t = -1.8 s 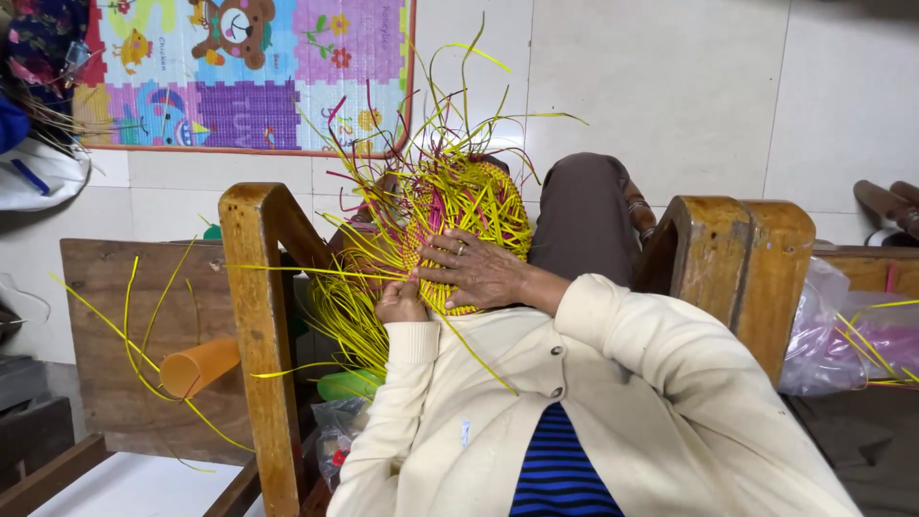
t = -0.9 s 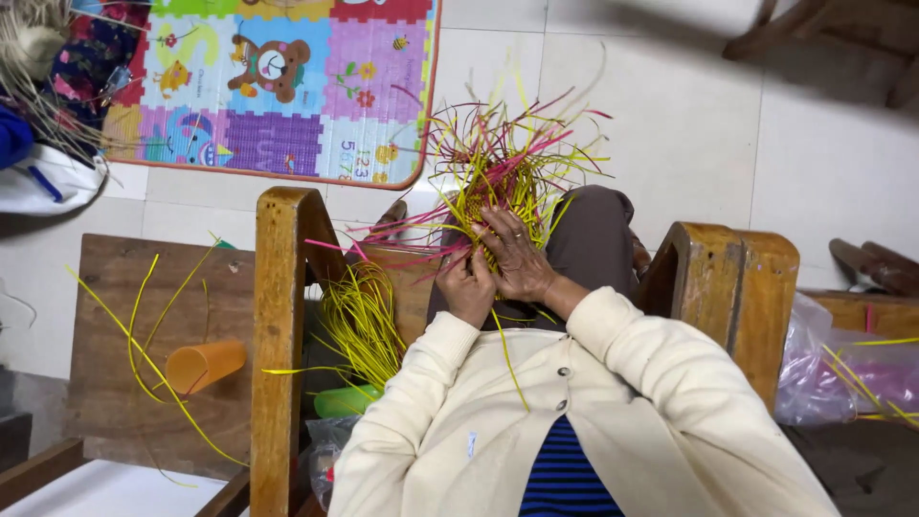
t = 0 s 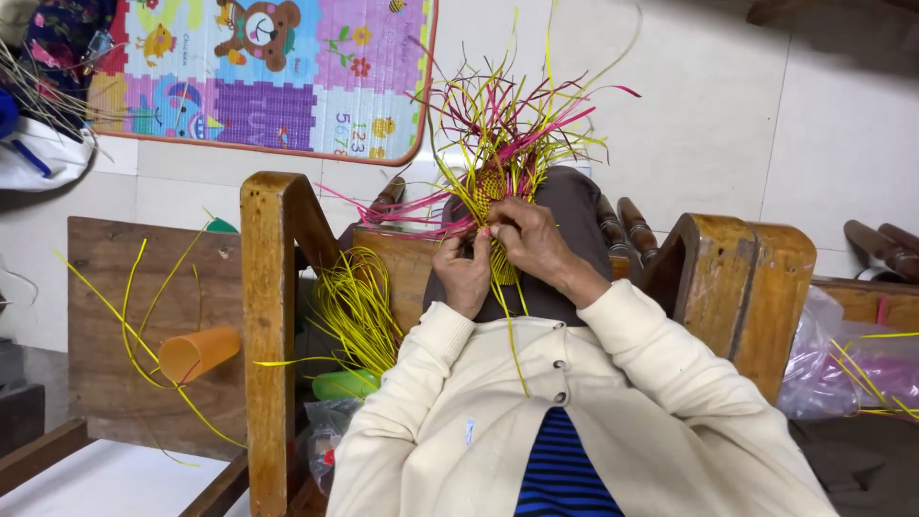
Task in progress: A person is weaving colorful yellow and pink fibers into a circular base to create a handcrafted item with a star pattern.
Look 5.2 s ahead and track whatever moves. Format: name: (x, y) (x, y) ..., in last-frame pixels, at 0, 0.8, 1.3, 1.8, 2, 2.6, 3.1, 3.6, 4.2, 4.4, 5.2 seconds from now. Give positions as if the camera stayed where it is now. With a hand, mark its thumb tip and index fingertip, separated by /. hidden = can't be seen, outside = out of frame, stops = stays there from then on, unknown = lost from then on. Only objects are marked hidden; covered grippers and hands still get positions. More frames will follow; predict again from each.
left hand: (484, 230)/(482, 227) (466, 218)/(469, 215) (463, 227)/(472, 227) (458, 221)/(467, 229) (457, 222)/(462, 228) (459, 220)/(465, 227) (468, 223)/(475, 220) (466, 224)/(475, 219) (466, 223)/(471, 216) (464, 222)/(473, 216) (467, 219)/(476, 223)
right hand: (495, 226)/(484, 218) (469, 230)/(469, 231) (483, 244)/(468, 224) (465, 232)/(467, 218) (454, 230)/(459, 223) (452, 217)/(456, 220) (461, 209)/(463, 209) (464, 212)/(462, 214) (466, 210)/(462, 207) (462, 218)/(457, 217) (489, 243)/(492, 246)

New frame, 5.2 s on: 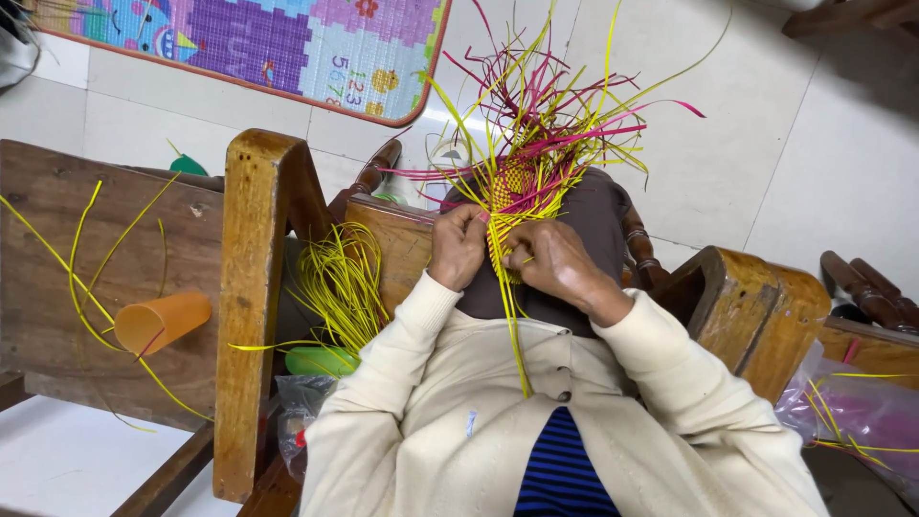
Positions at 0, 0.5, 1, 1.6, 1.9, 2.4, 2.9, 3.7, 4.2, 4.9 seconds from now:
left hand: (483, 216)/(493, 221) (477, 214)/(488, 215) (487, 215)/(492, 212) (487, 212)/(501, 211) (488, 213)/(496, 211) (491, 209)/(497, 211) (496, 210)/(498, 209) (489, 207)/(491, 205) (485, 209)/(489, 218) (477, 202)/(476, 213)
right hand: (512, 254)/(513, 256) (502, 231)/(496, 238) (491, 201)/(485, 204) (513, 263)/(513, 270) (513, 235)/(520, 240) (492, 181)/(486, 189) (506, 229)/(505, 234) (502, 218)/(499, 218) (507, 220)/(491, 204) (471, 224)/(488, 216)

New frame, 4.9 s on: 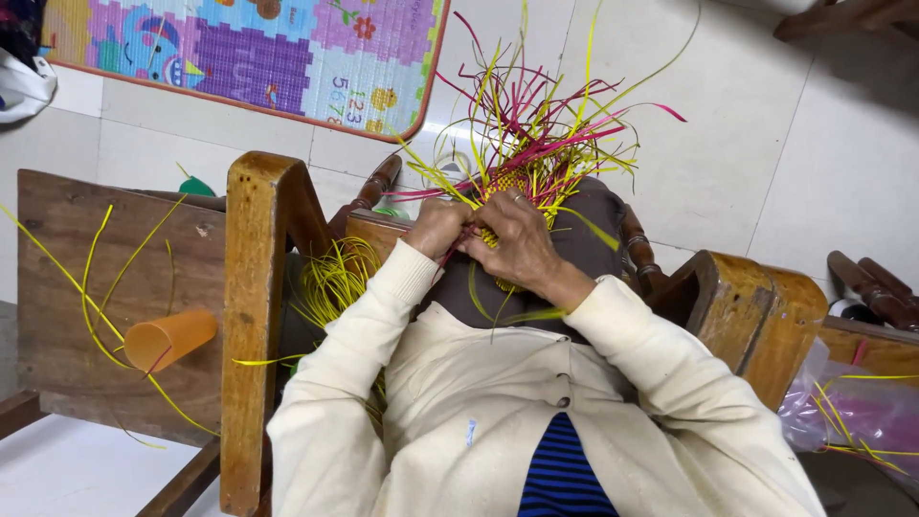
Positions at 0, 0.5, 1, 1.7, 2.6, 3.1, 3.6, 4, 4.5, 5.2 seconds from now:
left hand: (474, 213)/(474, 224) (475, 213)/(480, 221) (485, 218)/(491, 219) (477, 222)/(485, 221) (476, 218)/(481, 216) (478, 218)/(485, 216) (479, 220)/(485, 218) (479, 216)/(487, 219) (489, 201)/(500, 202) (501, 244)/(505, 244)
right hand: (466, 235)/(482, 227) (479, 216)/(484, 221) (486, 209)/(484, 209) (515, 195)/(515, 188) (484, 238)/(476, 206) (486, 220)/(476, 215) (477, 188)/(473, 190) (493, 221)/(491, 222) (514, 215)/(518, 202) (504, 232)/(499, 239)

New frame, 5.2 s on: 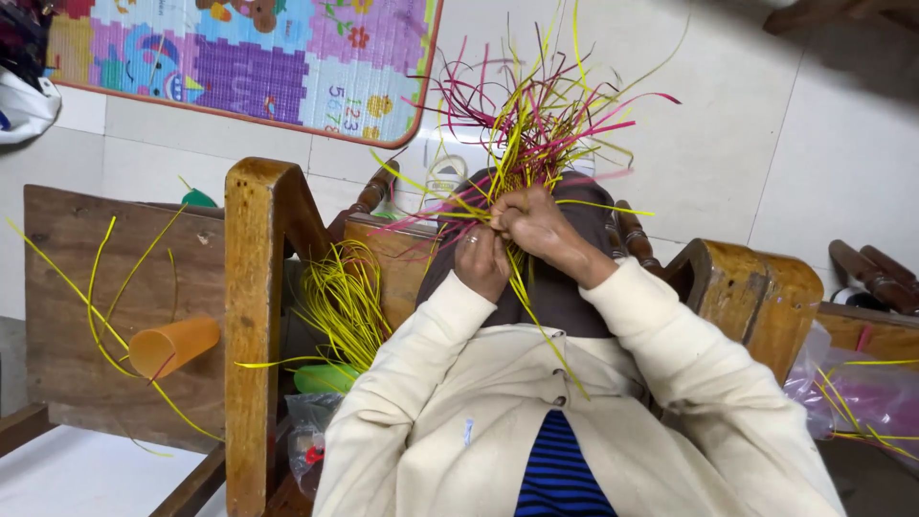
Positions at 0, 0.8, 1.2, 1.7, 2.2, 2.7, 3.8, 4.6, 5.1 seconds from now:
left hand: (496, 235)/(499, 235) (501, 230)/(496, 228) (497, 226)/(492, 223) (489, 215)/(483, 213) (483, 236)/(461, 227) (477, 226)/(486, 225) (488, 216)/(498, 218) stops
right hand: (498, 222)/(492, 230) (523, 254)/(520, 262) (510, 227)/(490, 217) (489, 276)/(488, 279) (512, 223)/(502, 211) (503, 235)/(486, 224) (505, 198)/(512, 201) (496, 205)/(497, 205) (549, 176)/(541, 172)

